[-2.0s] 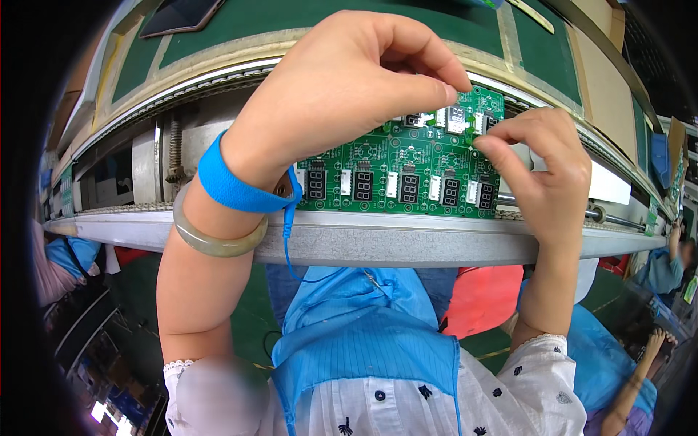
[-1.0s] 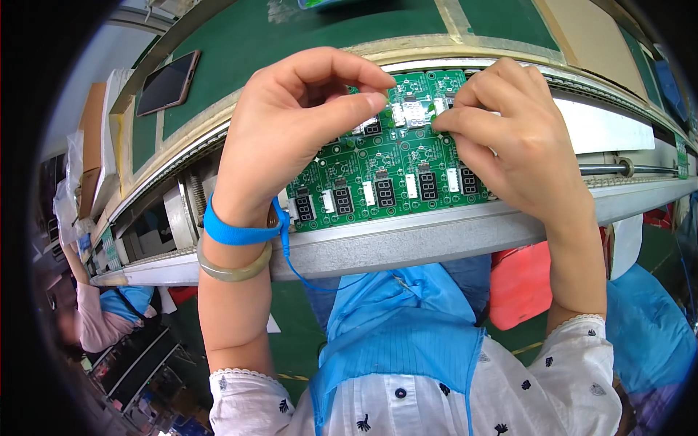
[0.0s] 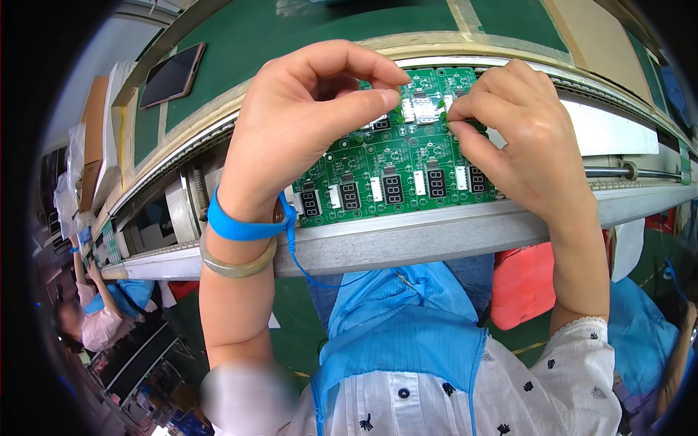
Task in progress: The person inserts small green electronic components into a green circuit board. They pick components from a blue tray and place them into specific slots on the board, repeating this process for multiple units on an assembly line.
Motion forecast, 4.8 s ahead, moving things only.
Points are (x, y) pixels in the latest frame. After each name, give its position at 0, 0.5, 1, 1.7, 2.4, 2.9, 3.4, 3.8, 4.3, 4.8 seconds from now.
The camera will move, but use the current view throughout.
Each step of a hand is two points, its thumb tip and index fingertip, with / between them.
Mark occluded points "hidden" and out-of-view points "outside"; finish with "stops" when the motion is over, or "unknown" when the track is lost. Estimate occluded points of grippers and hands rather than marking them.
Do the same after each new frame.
small green LED: (400, 94) hidden hidden hidden hidden hidden (404, 130) stops
left hand: (386, 104)/(393, 81) (394, 102)/(397, 80) (398, 94)/(407, 83) (397, 94)/(409, 84) (401, 97)/(408, 84) (396, 119)/(403, 96) (384, 134)/(400, 120) stops
right hand: (466, 126)/(467, 114) (472, 125)/(469, 112) (472, 124)/(469, 113) (473, 126)/(469, 115) (478, 110)/(484, 99) (485, 100)/(493, 92) (483, 100)/(493, 92) (482, 101)/(491, 93) stops

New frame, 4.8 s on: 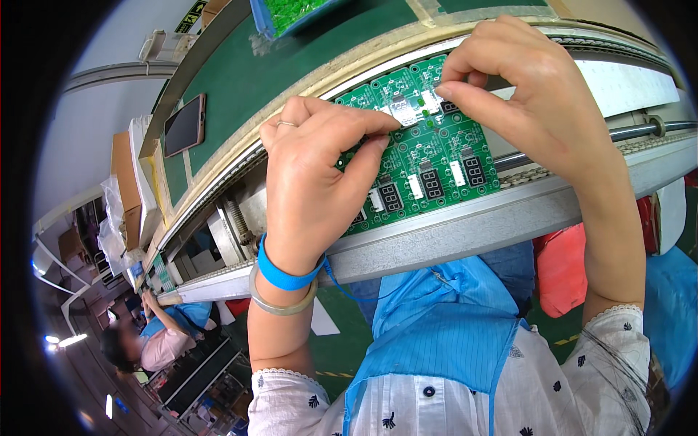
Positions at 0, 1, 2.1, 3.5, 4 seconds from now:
left hand: (373, 142)/(386, 128) (358, 147)/(363, 133) (355, 131)/(355, 126) outside outside
right hand: (455, 90)/(464, 81) (432, 93)/(440, 82) (444, 49)/(450, 48) outside outside

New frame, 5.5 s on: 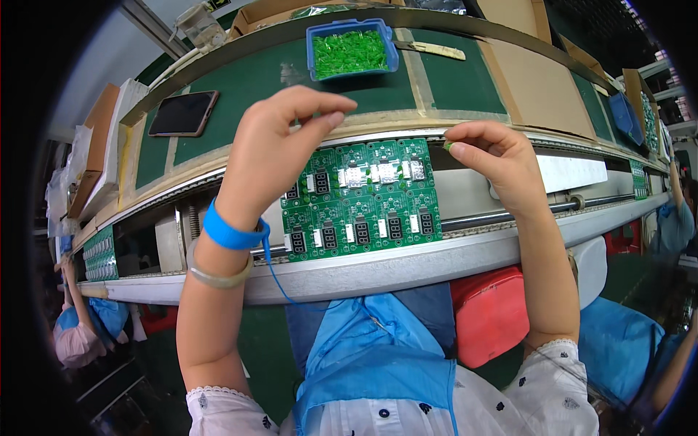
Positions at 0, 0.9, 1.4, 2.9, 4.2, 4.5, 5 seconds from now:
small green LED: (447, 145) (429, 164) (420, 162) (413, 195) (435, 168) (433, 167) (429, 165)
left hand: (335, 118)/(345, 106) (354, 173)/(359, 161) (377, 178)/(390, 148) (397, 196)/(399, 203) (381, 168)/(387, 163) (381, 171)/(388, 168) (301, 100)/(325, 113)
right hand: (454, 147)/(446, 135) (437, 164)/(440, 158) (426, 168)/(422, 155) (421, 197)/(418, 181) (444, 177)/(444, 167) (450, 145)/(451, 136) (349, 47)/(354, 36)

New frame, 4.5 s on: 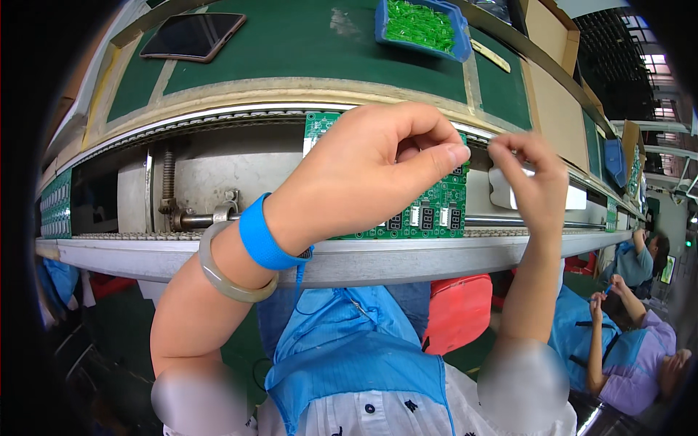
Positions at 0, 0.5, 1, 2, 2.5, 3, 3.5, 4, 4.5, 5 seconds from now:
small green LED: hidden hidden (435, 11) (500, 166) (485, 172) (468, 174) (466, 176) hidden hidden hidden
left hand: (454, 160)/(450, 157) (405, 52)/(412, 76) (395, 44)/(400, 69) (391, 51)/(390, 69) (395, 54)/(392, 74) (398, 57)/(399, 70) (399, 60)/(401, 71) (392, 62)/(388, 80) (389, 60)/(387, 78) (341, 49)/(355, 45)
right hand: (494, 149)/(495, 141) (414, 18)/(419, 10) (442, 12)/(439, 5) (500, 174)/(499, 153) (488, 179)/(489, 164) (476, 180)/(477, 167) (476, 178)/(476, 167) (489, 83)/(489, 74) (426, 22)/(422, 20) (379, 19)/(371, 7)

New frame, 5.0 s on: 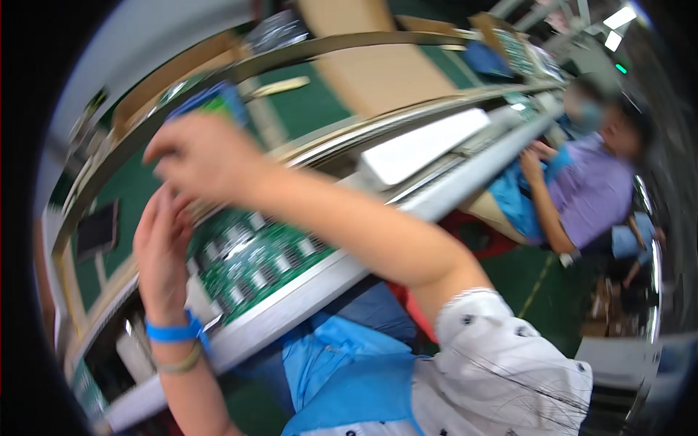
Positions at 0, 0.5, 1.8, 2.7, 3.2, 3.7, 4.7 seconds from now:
small green LED: hidden hidden (271, 240) (251, 271) (247, 273) (247, 271) hidden
small green LED: hidden hidden (192, 184) (200, 185) (202, 182) (202, 181) (204, 208)
left hand: (164, 197)/(175, 180) (152, 206)/(165, 197) (181, 194)/(189, 177) (192, 197)/(198, 180) (198, 194)/(202, 180) (196, 191)/(201, 179) (196, 225)/(202, 203)
right hand: (162, 167)/(156, 159) (165, 209)/(164, 204) (279, 247)/(267, 228) (270, 268)/(253, 268) (262, 270)/(250, 268) (260, 264)/(253, 264) (286, 229)/(282, 221)

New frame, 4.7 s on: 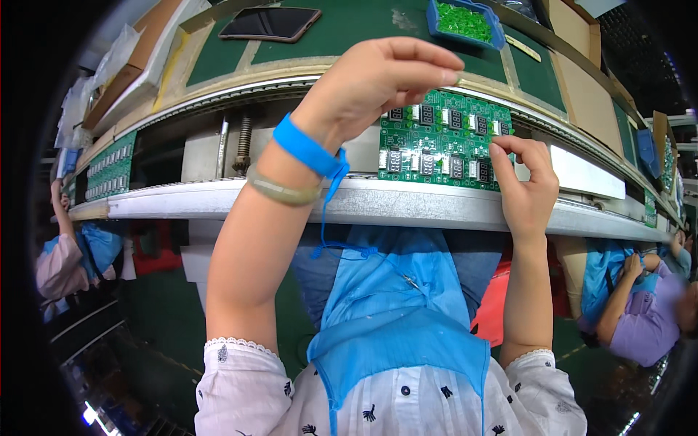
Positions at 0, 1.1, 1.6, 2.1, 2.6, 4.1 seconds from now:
small green LED: (460, 74) (410, 154) (409, 155) (407, 155) (401, 159) hidden
left hand: (447, 79)/(454, 70) (398, 160)/(408, 146) (399, 157)/(403, 147) (400, 158)/(403, 150) (394, 162)/(398, 149) (412, 22)/(415, 14)
right hand: (495, 150)/(498, 142) (500, 153)/(501, 145) (500, 153)/(503, 144) (498, 155)/(500, 144) (494, 155)/(497, 144) (436, 27)/(440, 24)

